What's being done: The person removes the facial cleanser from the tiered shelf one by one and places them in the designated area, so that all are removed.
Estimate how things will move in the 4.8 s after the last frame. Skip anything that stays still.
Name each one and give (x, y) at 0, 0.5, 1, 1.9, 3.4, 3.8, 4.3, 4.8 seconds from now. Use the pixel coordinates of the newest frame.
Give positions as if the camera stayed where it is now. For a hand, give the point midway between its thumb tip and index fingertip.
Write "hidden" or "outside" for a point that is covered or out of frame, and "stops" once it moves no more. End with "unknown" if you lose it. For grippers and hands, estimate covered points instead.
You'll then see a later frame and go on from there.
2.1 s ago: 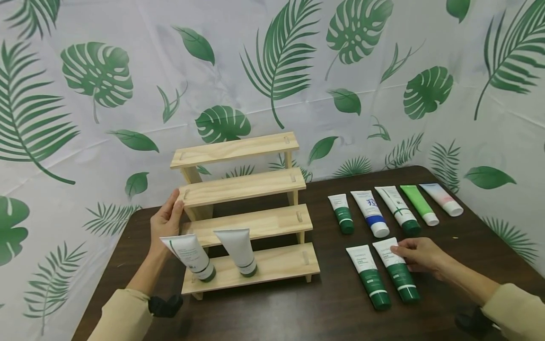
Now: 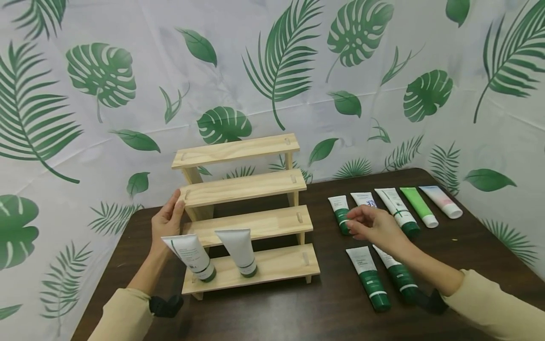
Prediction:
large white tube with green cap: (239, 253) (239, 253) (239, 253) (245, 251) (408, 240) (433, 262) (437, 275) (438, 276)
right hand: (349, 223) (290, 227) (251, 234) (251, 236) (409, 213) (431, 233) (433, 246) (430, 246)

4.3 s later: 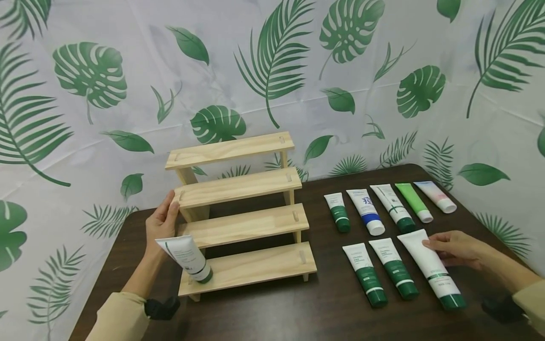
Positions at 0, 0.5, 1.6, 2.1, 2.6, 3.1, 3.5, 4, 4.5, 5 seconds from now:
right hand: (427, 241) (425, 241) (429, 234) (396, 203) (345, 199) (284, 207) (237, 222) (201, 235) (190, 240) (191, 242)

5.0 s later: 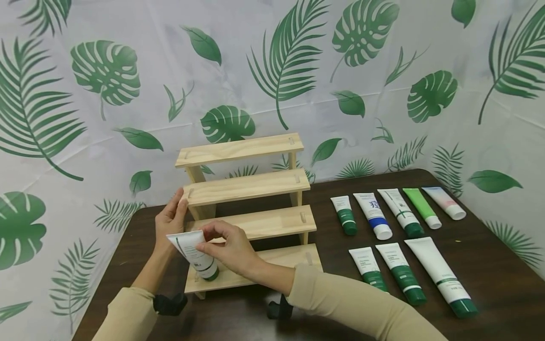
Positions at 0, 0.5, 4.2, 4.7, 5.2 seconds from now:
white tube with green stripe and cap: (197, 255) (208, 254) hidden hidden (474, 267)
right hand: (200, 240) (215, 236) unknown

